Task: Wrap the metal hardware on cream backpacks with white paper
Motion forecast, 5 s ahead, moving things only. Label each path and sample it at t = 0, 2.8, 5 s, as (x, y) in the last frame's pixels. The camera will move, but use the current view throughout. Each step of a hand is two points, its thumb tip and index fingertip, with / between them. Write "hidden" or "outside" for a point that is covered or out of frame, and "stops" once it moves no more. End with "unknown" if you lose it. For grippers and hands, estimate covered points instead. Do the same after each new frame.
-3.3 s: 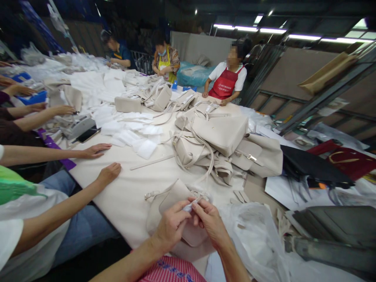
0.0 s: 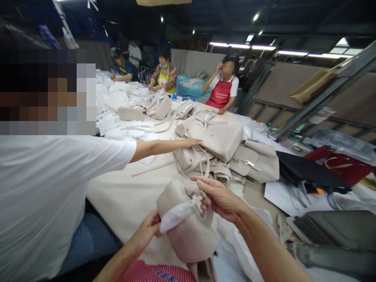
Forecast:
cream backpack with orange-covered clasp: (191, 158) (174, 186) (195, 214)
left hand: (167, 223)/(169, 214) (168, 166)/(166, 162) unknown

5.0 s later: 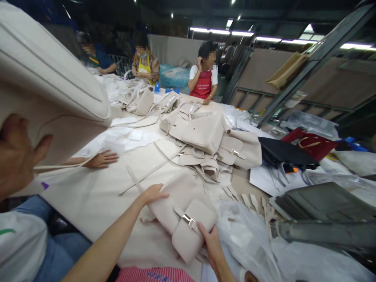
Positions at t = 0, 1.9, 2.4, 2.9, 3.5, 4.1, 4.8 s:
cream backpack with orange-covered clasp: (185, 213) hidden (186, 202) (172, 226) (168, 236) (173, 242) (178, 240)
cream leather strap tag with metal ring: hidden (230, 190) (241, 167) (185, 211) (185, 209) (189, 215) (187, 222)
right hand: (200, 221)/(205, 216) (227, 182)/(230, 181) (248, 163)/(246, 163) (185, 215)/(183, 209) (181, 213)/(182, 208) (185, 228)/(183, 228) (187, 227)/(188, 212)

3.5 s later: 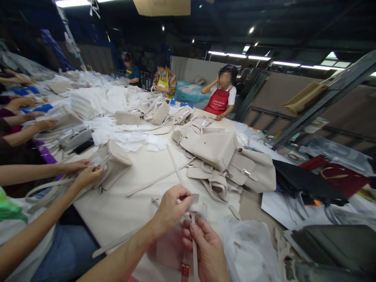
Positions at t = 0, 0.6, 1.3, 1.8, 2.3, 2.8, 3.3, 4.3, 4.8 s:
cream backpack with orange-covered clasp: (175, 243) (179, 250) (183, 250) (183, 243) (188, 238) (187, 241) (188, 241) stops
cream leather strap tag with metal ring: (193, 219) (196, 227) (194, 234) (194, 229) (192, 225) (197, 228) (197, 224) (194, 235) (179, 251)
left hand: (190, 199)/(191, 204) (190, 227)/(195, 225) (191, 242)/(188, 240) (188, 235)/(186, 235) (196, 232)/(195, 226) (192, 232)/(188, 224) (191, 234)/(195, 237) (193, 227)/(197, 233) (197, 237)/(201, 225)
right hand: (189, 222)/(189, 219) (192, 238)/(189, 239) (194, 237)/(196, 224) (196, 232)/(202, 229) (194, 234)/(196, 222) (191, 238)/(203, 221) (194, 234)/(199, 224) (193, 253)/(196, 240) (175, 268)/(184, 267)

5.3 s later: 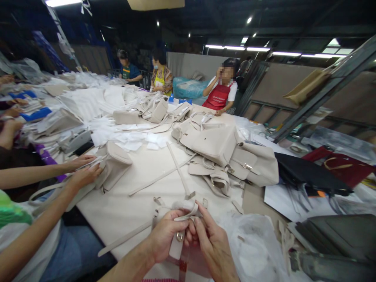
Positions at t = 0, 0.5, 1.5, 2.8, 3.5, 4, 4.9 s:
cream backpack with orange-covered clasp: (187, 239) (187, 235) (188, 239) (187, 236) (190, 227) (194, 228) (195, 229)
cream leather strap tag with metal ring: (178, 241) (170, 232) (173, 250) (180, 253) (188, 222) (192, 229) (191, 228)
left hand: (196, 223)/(194, 220) (178, 211)/(184, 219) (187, 231)/(188, 229) (184, 251)/(192, 218) (191, 222)/(190, 216) (198, 227)/(195, 223) (197, 227)/(195, 227)
right hand: (198, 217)/(194, 202) (195, 203)/(192, 197) (192, 210)/(185, 208) (187, 213)/(181, 203) (242, 280)/(231, 269) outside outside

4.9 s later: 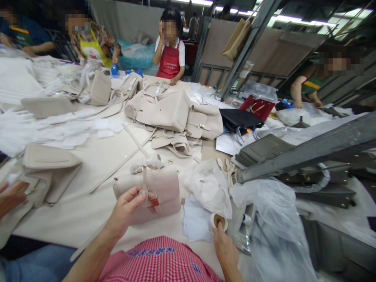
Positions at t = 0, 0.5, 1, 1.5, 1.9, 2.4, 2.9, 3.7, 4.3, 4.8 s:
cream backpack with orange-covered clasp: (148, 194) (148, 196) (147, 196) (142, 197) (143, 198) (141, 199) (135, 201) (129, 201) (137, 201) (135, 203)
cream leather strap tag with metal ring: (144, 196) (144, 197) (143, 196) (156, 210) (150, 201) (141, 212) (136, 217) (127, 221) (137, 219) (133, 217)
white wrapping paper: (196, 219) (196, 219) (193, 216) (167, 200) (165, 205) (168, 222) (154, 209) (143, 207) (142, 210) (137, 210)
left hand: (148, 192)/(150, 193) (147, 193)/(150, 194) (147, 193)/(150, 194) (157, 207)/(162, 206) (153, 199)/(156, 202) (144, 202)/(150, 201) (140, 207)/(138, 216) (133, 206)/(131, 215) (139, 212)/(132, 204) (133, 212)/(131, 211)
right hand: (217, 228)/(217, 224) (198, 222)/(191, 215) (198, 222)/(197, 224) (168, 208)/(164, 212) (179, 208)/(180, 199) (169, 210)/(176, 217) (154, 201)/(151, 202) (158, 192)/(153, 202) (143, 199)/(147, 190) (135, 192)/(141, 186)

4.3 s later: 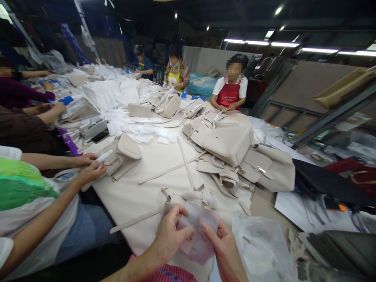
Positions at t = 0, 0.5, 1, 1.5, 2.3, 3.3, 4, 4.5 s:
cream leather strap tag with metal ring: (189, 238) (188, 234) (187, 231) hidden hidden hidden hidden hidden
white wrapping paper: (199, 233) (195, 230) (195, 226) (191, 228) (191, 228) (192, 228) (204, 230) (221, 223)
left hand: (193, 232)/(187, 219) (192, 230)/(184, 225) (191, 227)/(178, 227) (180, 234)/(185, 228) (169, 249)/(165, 246) (173, 231)/(172, 239) (208, 216)/(207, 217) (219, 214)/(217, 209)
right hand: (202, 222)/(201, 213) (197, 210)/(198, 205) (194, 208)/(197, 202) (197, 208)/(195, 210) (196, 208)/(196, 198) (198, 202)/(198, 196) (209, 204)/(207, 199) (217, 239)/(215, 230)

